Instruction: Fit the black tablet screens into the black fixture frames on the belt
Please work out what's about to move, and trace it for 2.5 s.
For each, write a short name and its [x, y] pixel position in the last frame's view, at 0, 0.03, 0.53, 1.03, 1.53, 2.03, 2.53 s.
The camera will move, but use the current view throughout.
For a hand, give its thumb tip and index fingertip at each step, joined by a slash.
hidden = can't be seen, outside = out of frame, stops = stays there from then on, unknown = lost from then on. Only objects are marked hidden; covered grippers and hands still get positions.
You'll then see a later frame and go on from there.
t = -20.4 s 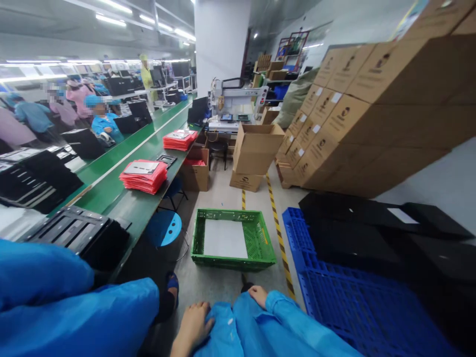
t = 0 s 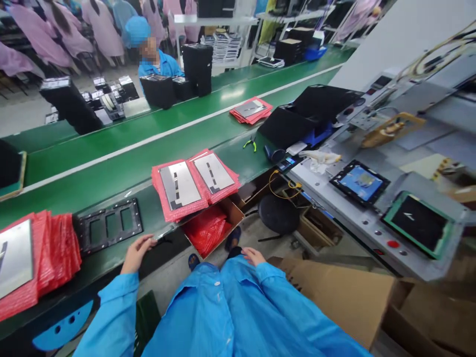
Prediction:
stack of tablet screens in red bubble-wrap sleeves: [251, 110] [251, 110] [251, 110] [254, 109] [250, 116] [245, 118] [242, 117]
left hand: [153, 239]/[154, 239] [152, 232]/[155, 231] [252, 152]/[248, 152] [237, 135]/[231, 137] [242, 110]/[233, 106] [241, 113]/[232, 116] [236, 116]/[236, 120]
right hand: [241, 241]/[241, 243] [241, 241]/[241, 243] [255, 139]/[253, 141] [252, 117]/[252, 125] [243, 122]/[249, 127] [238, 122]/[244, 128] [247, 123]/[247, 124]

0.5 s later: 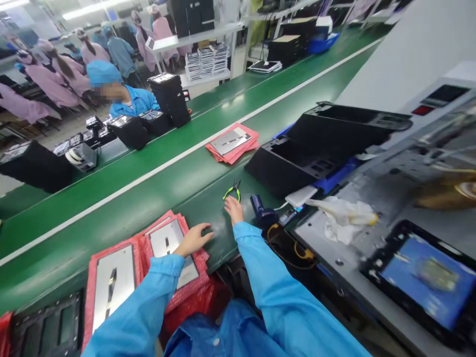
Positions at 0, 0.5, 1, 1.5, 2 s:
stack of tablet screens in red bubble-wrap sleeves: [232, 143] [235, 143] [232, 149] [226, 152] [217, 158]
left hand: [212, 232]/[213, 226] [209, 186]/[204, 185] [221, 144]/[212, 139] [220, 149]/[211, 151] [208, 160]/[208, 164]
right hand: [227, 197]/[227, 197] [231, 156]/[235, 161] [222, 161]/[233, 164] [214, 163]/[226, 166] [221, 168]/[225, 166]

